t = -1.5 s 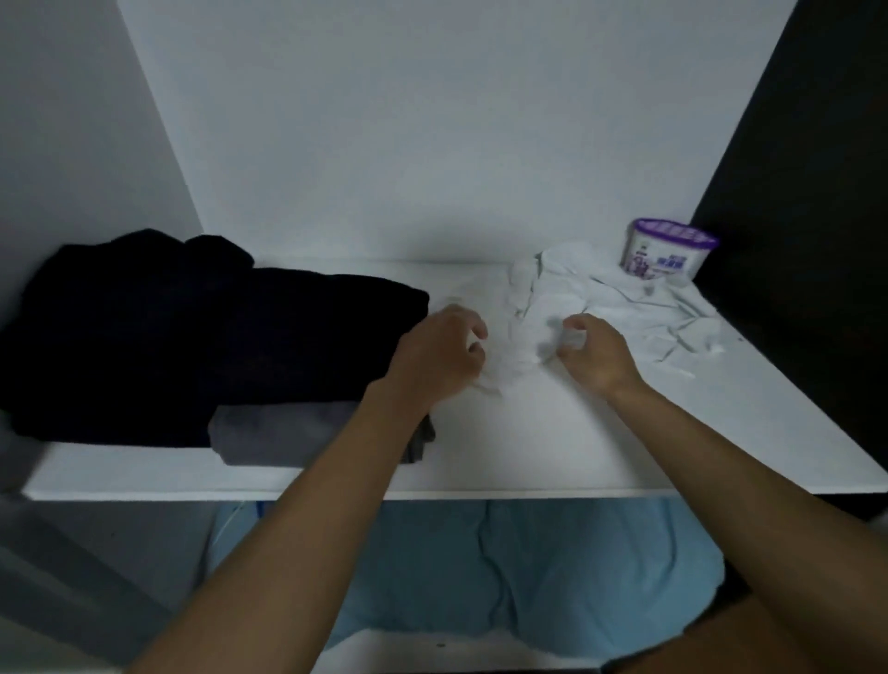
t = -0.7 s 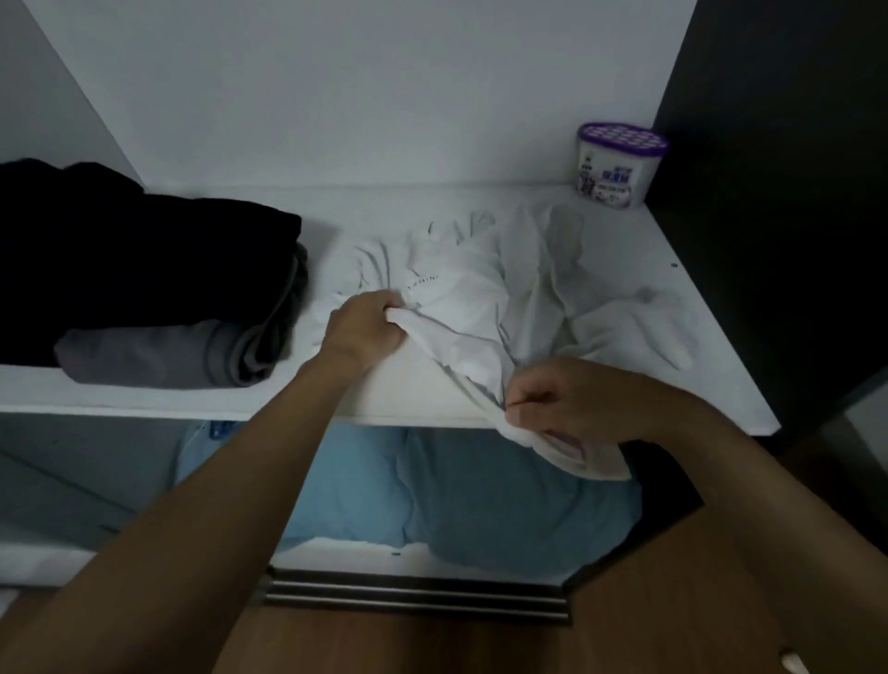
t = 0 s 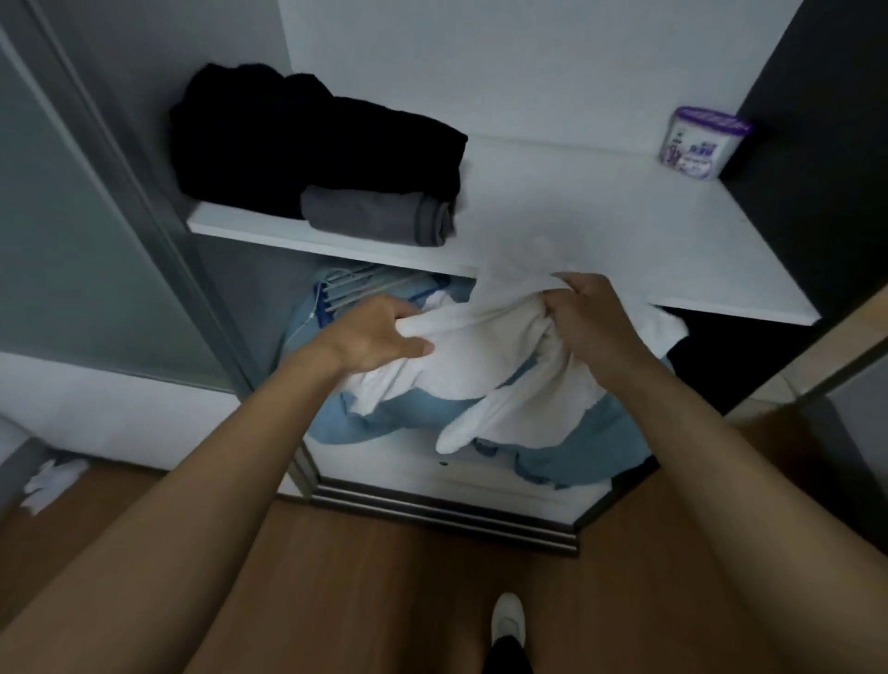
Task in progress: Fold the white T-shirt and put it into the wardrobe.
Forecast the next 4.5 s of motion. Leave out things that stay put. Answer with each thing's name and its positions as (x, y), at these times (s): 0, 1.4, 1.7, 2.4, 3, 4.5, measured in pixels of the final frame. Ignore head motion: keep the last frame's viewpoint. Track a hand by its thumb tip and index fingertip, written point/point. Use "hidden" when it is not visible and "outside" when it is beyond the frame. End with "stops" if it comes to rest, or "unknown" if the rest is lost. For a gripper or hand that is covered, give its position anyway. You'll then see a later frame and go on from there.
white T-shirt: (499, 347) (622, 451) (596, 464) (643, 563) (587, 569) (519, 607)
left hand: (436, 345)/(426, 340) (573, 330)/(593, 342) (632, 319)/(646, 334) (593, 444)/(603, 379) (519, 502)/(523, 505) (419, 505)/(410, 520)
right hand: (549, 295)/(548, 314) (744, 435)/(731, 432) (598, 517)/(603, 463) (600, 399)/(630, 436) (635, 496)/(669, 527) (638, 575)/(651, 601)

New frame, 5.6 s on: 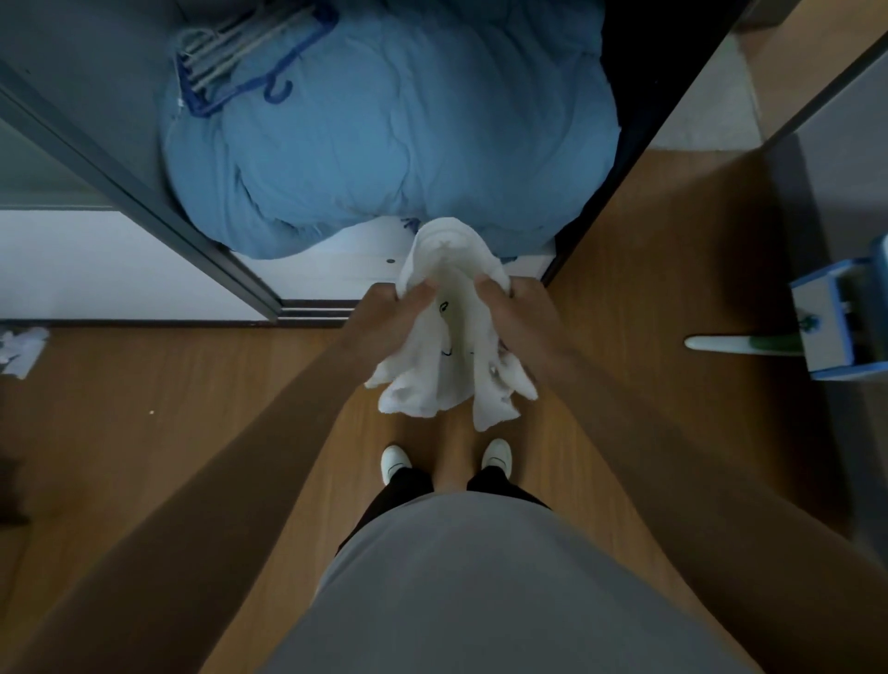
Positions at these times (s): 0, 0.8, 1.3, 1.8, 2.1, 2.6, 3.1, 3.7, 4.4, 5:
white T-shirt: (451, 327) (449, 327) (439, 356) (471, 357) (449, 337) (421, 364) (402, 365) (387, 364) (378, 348) (371, 356)
left hand: (435, 277)/(430, 306) (442, 277)/(458, 276) (431, 288)/(422, 278) (451, 331)/(430, 320) (400, 325)/(398, 320) (330, 329)/(352, 321) (301, 328)/(322, 330) (284, 297)/(304, 295) (354, 355)/(364, 326) (328, 324)/(357, 321)
right hand: (481, 277)/(486, 315) (468, 299)/(481, 260) (467, 292)/(490, 297) (449, 282)/(470, 292) (448, 306)/(470, 308) (460, 323)/(440, 304) (450, 302)/(462, 311) (380, 332)/(380, 347) (361, 225)/(347, 213) (399, 317)/(398, 309)

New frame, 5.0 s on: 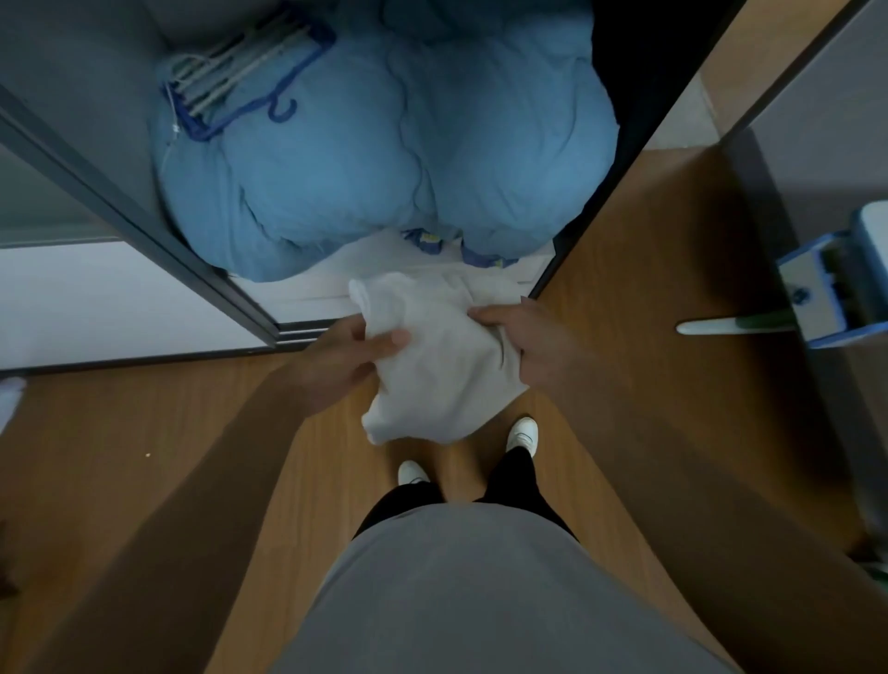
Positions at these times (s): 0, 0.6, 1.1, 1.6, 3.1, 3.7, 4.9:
white T-shirt: (441, 354) (401, 358) (401, 344) (396, 381) (413, 316) (345, 185) outside
left hand: (410, 322)/(420, 322) (376, 310)/(388, 301) (343, 303)/(359, 288) (360, 370)/(356, 295) (349, 291)/(359, 294) (238, 161)/(227, 62) outside
right hand: (463, 314)/(459, 306) (437, 319)/(432, 310) (438, 269)/(450, 237) (418, 340)/(441, 354) (447, 298)/(447, 288) (433, 144)/(416, 109) outside

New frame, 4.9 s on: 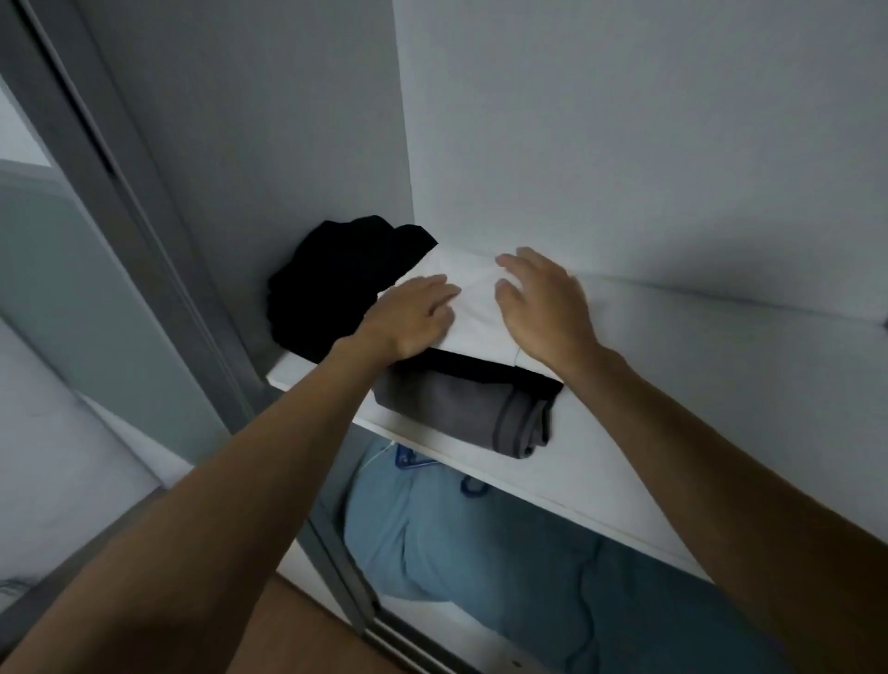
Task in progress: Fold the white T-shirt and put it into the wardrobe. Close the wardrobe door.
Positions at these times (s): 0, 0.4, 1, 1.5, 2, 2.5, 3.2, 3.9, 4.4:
white T-shirt: (475, 306) (469, 291) (538, 250) (542, 241) (545, 239) (545, 239) (545, 239) hidden hidden
pile of black clothes: (333, 278) (340, 276) (395, 250) (403, 241) (402, 245) (402, 245) (402, 245) hidden hidden
stack of folded black and gray clothes: (465, 396) (447, 403) (499, 317) (502, 304) (508, 299) (508, 299) (508, 299) hidden hidden
sliding wardrobe door with frosted glass: (160, 236) (160, 236) (160, 236) (160, 236) (160, 236) (139, 279) (107, 273) (297, 353) (538, 413)
left hand: (448, 304)/(454, 285) (369, 290)/(365, 265) (437, 257)/(434, 236) (443, 265)/(437, 234) (353, 347)/(354, 305) (176, 336)/(187, 306) (248, 330)/(244, 331) (480, 399)/(524, 368) (775, 476)/outside
right hand: (506, 284)/(498, 267) (415, 333)/(431, 296) (478, 291)/(501, 245) (486, 281)/(506, 238) (516, 276)/(506, 266) (193, 235)/(204, 241) (261, 233)/(236, 257) (632, 370)/(628, 387) outside

